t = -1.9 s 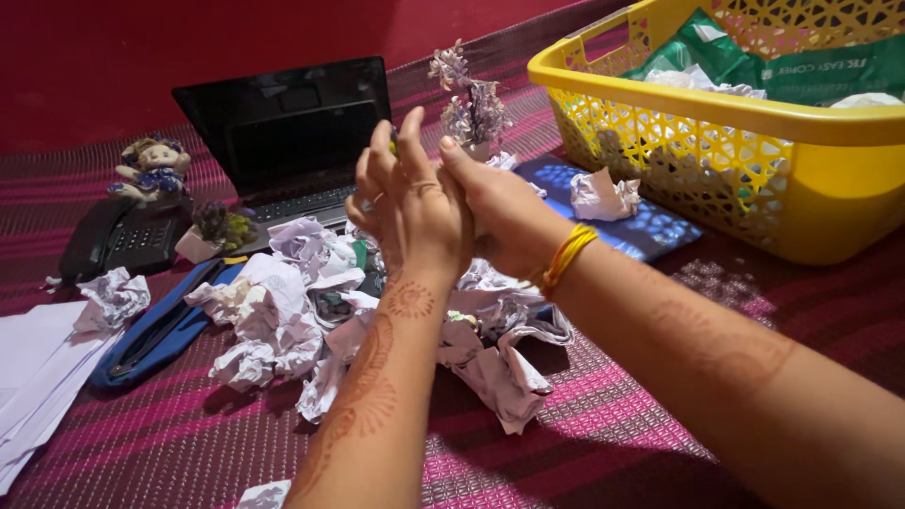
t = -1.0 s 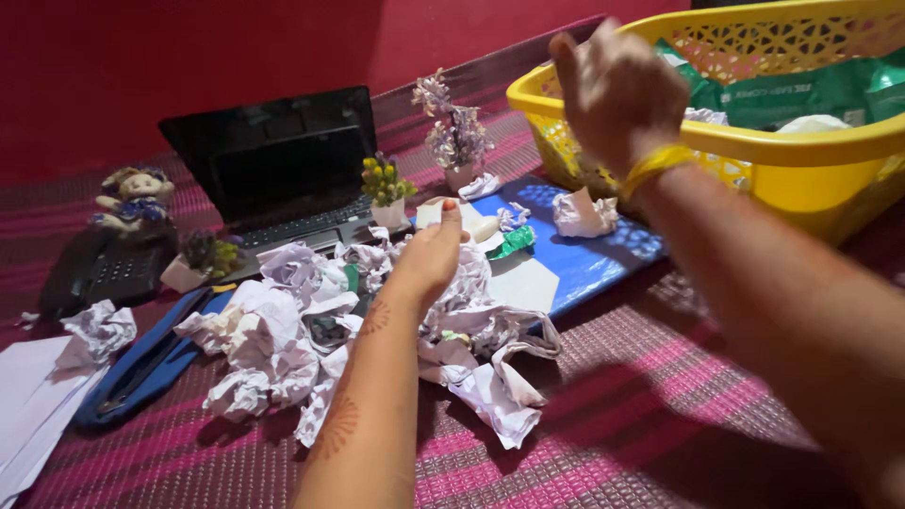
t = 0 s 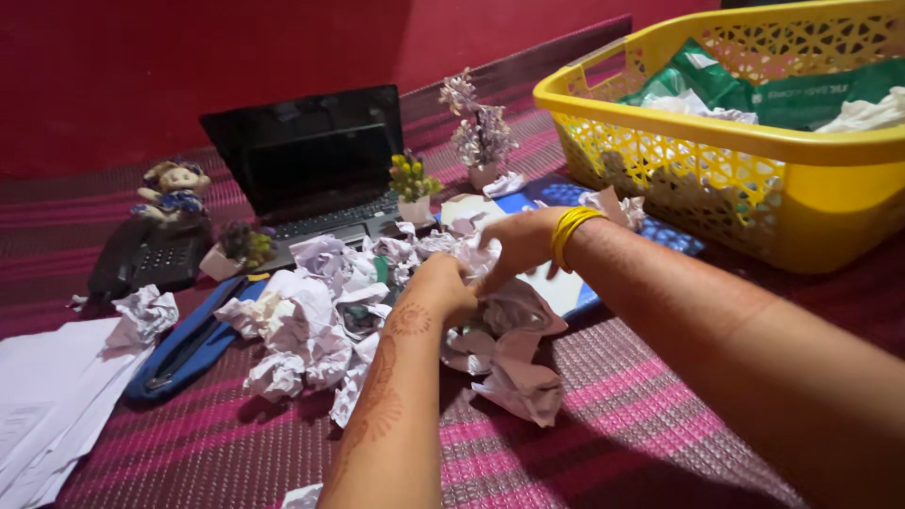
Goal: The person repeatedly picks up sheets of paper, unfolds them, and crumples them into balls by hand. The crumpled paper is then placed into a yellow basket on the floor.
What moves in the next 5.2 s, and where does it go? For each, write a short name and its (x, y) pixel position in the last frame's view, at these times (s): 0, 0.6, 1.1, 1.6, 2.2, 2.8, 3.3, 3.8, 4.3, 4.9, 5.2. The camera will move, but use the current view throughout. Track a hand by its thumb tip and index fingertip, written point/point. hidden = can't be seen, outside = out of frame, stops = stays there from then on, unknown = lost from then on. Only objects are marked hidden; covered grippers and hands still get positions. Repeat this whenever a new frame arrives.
large crumpled white paper: (474, 259) (466, 237) (472, 264) (469, 243) (447, 207) (481, 231) (481, 231) (481, 231) (489, 238) (492, 250) (515, 245)
bunch of crumpled white paper scraps: (467, 346) (467, 346) (456, 342) hidden hidden hidden (461, 309) (466, 299) (448, 329) (455, 333) (460, 337)
long twisted white paper strip: (523, 314) (531, 317) (547, 337) (558, 326) (550, 326) (550, 326) (570, 338) (578, 364) stops
left hand: (476, 304)/(469, 289) (469, 312)/(409, 252) (457, 335)/(463, 306) (397, 243)/(401, 205) (414, 177)/(438, 178) (504, 251)/(438, 201) (496, 280)/(489, 290) (462, 329)/(442, 293) (462, 238)/(455, 219) (454, 304)/(441, 286) (446, 323)/(435, 309)
right hand: (477, 295)/(485, 249) (498, 259)/(488, 232) (493, 297)/(477, 261) (498, 262)/(522, 234) (452, 197)/(433, 202) (513, 168)/(508, 171) (504, 233)/(507, 213) (488, 315)/(475, 287) (474, 267)/(459, 236) (517, 239)/(501, 226) (484, 344)/(483, 323)

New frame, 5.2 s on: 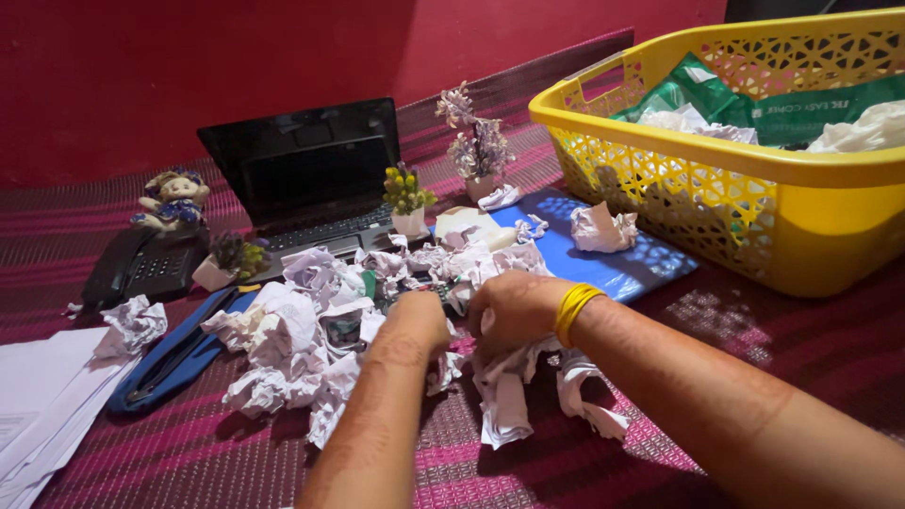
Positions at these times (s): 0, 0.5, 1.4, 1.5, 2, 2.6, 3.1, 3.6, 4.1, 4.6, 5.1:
bunch of crumpled white paper scraps: (455, 353) (474, 334) (477, 225) (485, 218) (602, 102) (712, 158) stops
small creased white paper piece: (505, 407) (486, 406) stops
clump of crumpled white sheets: (287, 346) (287, 346) (287, 346) (287, 346) (287, 346) (287, 346) (287, 346) (377, 363) (385, 367) (387, 358) (387, 358)
left hand: (443, 336)/(432, 320) (459, 364)/(461, 327) (449, 241)/(456, 217) (465, 237)/(470, 217) (597, 113)/(610, 109) (706, 137)/(693, 147) (538, 166)/(540, 162) (362, 297)/(374, 273) (386, 314)/(378, 310) (404, 277)/(388, 240) (395, 272)/(396, 257)
right hand: (481, 361)/(480, 339) (500, 351)/(490, 331) (465, 207)/(456, 209) (479, 207)/(471, 208) (601, 77)/(595, 95) (725, 107)/(748, 103) (716, 160)/(726, 129) (482, 203)/(490, 209) (447, 274)/(437, 260) (432, 289)/(425, 254) (453, 261)/(438, 244)

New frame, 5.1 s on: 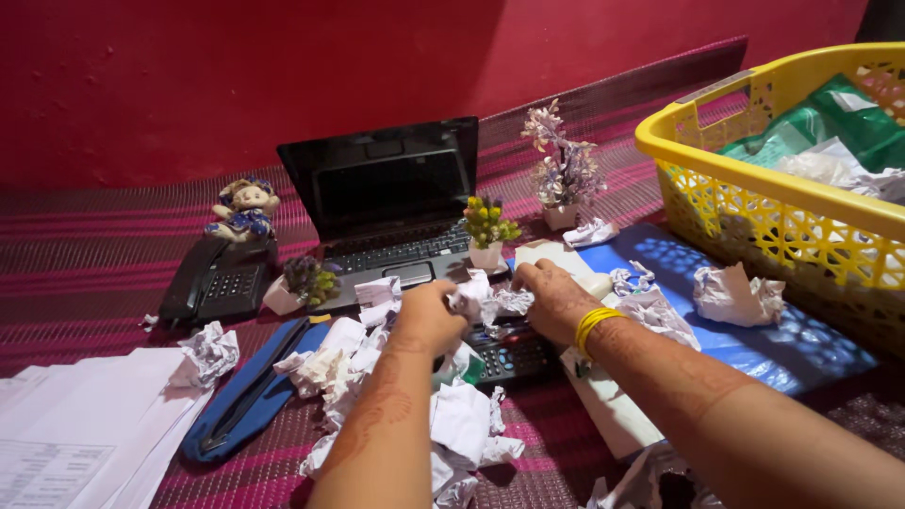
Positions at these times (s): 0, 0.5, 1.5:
handful of small crumpled white papers: (484, 298) (448, 281) (483, 276)
left hand: (463, 319)/(464, 298) (435, 282)/(428, 281) (483, 283)/(474, 270)
right hand: (533, 310)/(515, 287) (490, 308)/(488, 274) (500, 251)/(490, 257)

